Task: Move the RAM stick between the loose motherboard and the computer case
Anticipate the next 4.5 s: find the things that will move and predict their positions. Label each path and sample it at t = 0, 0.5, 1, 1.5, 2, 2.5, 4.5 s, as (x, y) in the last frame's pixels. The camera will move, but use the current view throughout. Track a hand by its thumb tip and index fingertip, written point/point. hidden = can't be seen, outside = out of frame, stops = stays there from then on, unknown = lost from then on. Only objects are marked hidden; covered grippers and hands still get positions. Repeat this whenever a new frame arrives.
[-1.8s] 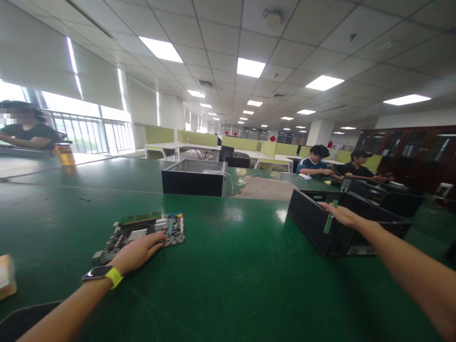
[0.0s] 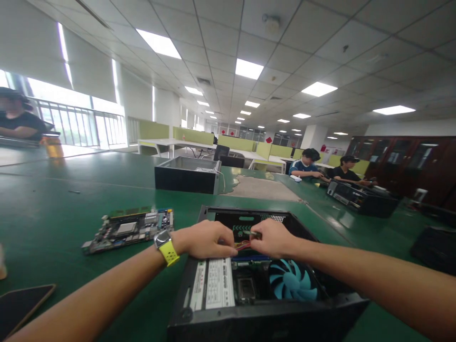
left hand: (235, 253)/(230, 257) (244, 252)/(247, 250) unknown
right hand: (252, 239)/(253, 243) (258, 252)/(262, 253) (263, 257)/(262, 248) (264, 251)/(263, 250) stops

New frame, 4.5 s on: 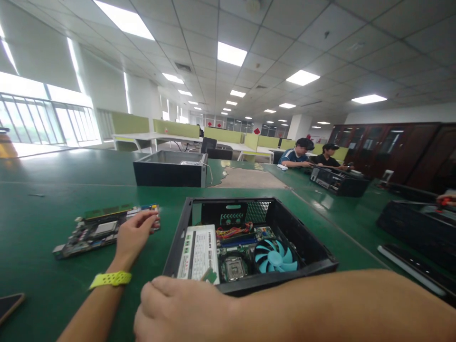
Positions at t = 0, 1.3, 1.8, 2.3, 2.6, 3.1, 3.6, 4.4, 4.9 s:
green RAM stick: hidden (267, 221) (274, 216) (274, 217) (273, 216) (251, 209) (237, 235) stops
loose motherboard: (110, 231) (110, 231) (113, 228) (134, 231) (145, 232) (215, 263) (225, 274) stops
left hand: (157, 216)/(158, 213) (157, 226)/(155, 223) (138, 227)/(128, 217) unknown

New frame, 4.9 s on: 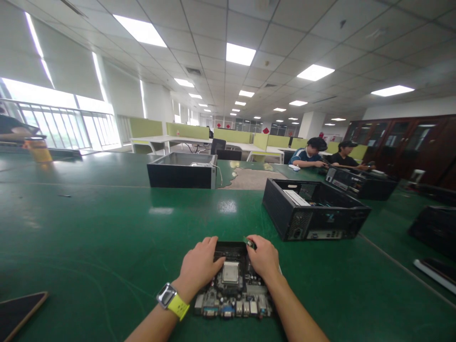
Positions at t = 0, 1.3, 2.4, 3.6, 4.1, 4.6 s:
green RAM stick: (249, 242) (293, 188) (260, 236) hidden hidden hidden
loose motherboard: (233, 281) (242, 278) (131, 231) stops
black computer case with blue fan: (315, 208) (315, 209) (294, 236) (251, 272) stops
left hand: (221, 258)/(217, 240) (265, 317)/(260, 297) (209, 201)/(208, 195) unknown
right hand: (250, 244)/(247, 241) (291, 189)/(293, 192) (260, 238)/(262, 228) (259, 243)/(262, 240) (259, 246)/(258, 244) (260, 246)/(257, 244)

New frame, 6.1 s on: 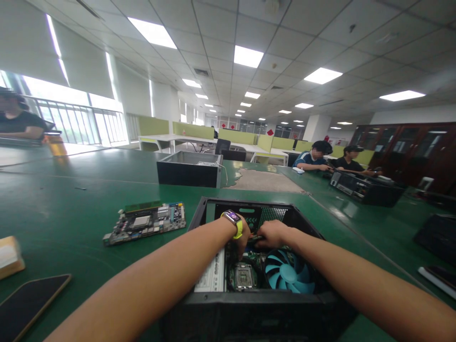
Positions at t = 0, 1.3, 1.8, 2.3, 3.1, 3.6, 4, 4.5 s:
green RAM stick: hidden (233, 274) (249, 230) (292, 221) (255, 225) (248, 240) stops
loose motherboard: (147, 222) (148, 224) (155, 226) (162, 227) (236, 275) (230, 276) stops
black computer case with blue fan: (255, 267) (264, 264) (307, 221) (317, 211) (314, 208) stops
left hand: (236, 262)/(237, 252) (170, 225)/(164, 215) unknown
right hand: (258, 246)/(262, 241) (158, 335)/(172, 321) (254, 231)/(254, 227) (294, 221)/(289, 217) (254, 225)/(252, 229) (248, 240)/(246, 234) (248, 242)/(243, 237) (248, 241)/(244, 238)

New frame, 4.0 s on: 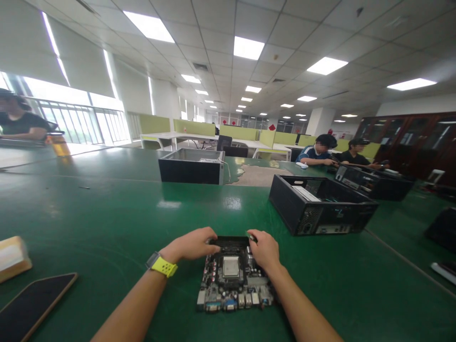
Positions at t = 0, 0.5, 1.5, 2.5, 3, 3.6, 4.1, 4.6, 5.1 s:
green RAM stick: (252, 237) (252, 236) (250, 237) (250, 238) (251, 238) (251, 238) (288, 202) (306, 190) (286, 204)
loose motherboard: (235, 274) (235, 274) (235, 274) (235, 274) (235, 274) (235, 274) (243, 271) (199, 238) (151, 216)
black computer case with blue fan: (321, 204) (321, 204) (321, 204) (321, 204) (321, 204) (321, 204) (321, 204) (322, 204) (307, 216)
left hand: (219, 248)/(218, 242) (216, 250)/(217, 242) (215, 253)/(216, 241) (216, 261)/(214, 242) (217, 260)/(213, 243) (217, 261)/(215, 242) (281, 337)/(282, 283) (221, 250)/(222, 248) (186, 213)/(186, 204)
right hand: (252, 238)/(247, 233) (253, 238)/(248, 234) (252, 239)/(245, 232) (252, 239)/(247, 239) (252, 239)/(248, 241) (253, 239)/(250, 242) (283, 203)/(277, 205) (304, 192)/(304, 195) (281, 204)/(283, 211)

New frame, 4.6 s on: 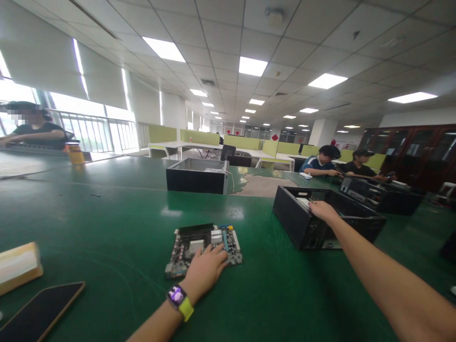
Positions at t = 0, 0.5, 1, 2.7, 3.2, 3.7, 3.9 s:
green RAM stick: (311, 202) (291, 217) (214, 265) hidden hidden hidden hidden
loose motherboard: (204, 250) (160, 226) stops
black computer case with blue fan: (328, 218) (313, 230) (264, 277) (261, 276) stops
left hand: (226, 263)/(227, 261) (193, 224)/(192, 214) (237, 195)/(237, 186) (240, 268)/(239, 260) (241, 269)/(240, 261) unknown
right hand: (309, 204)/(309, 208) (286, 217)/(288, 224) (216, 273)/(222, 271) (266, 255)/(271, 242) (266, 253)/(271, 241) (272, 254)/(271, 243) (272, 254)/(272, 243)

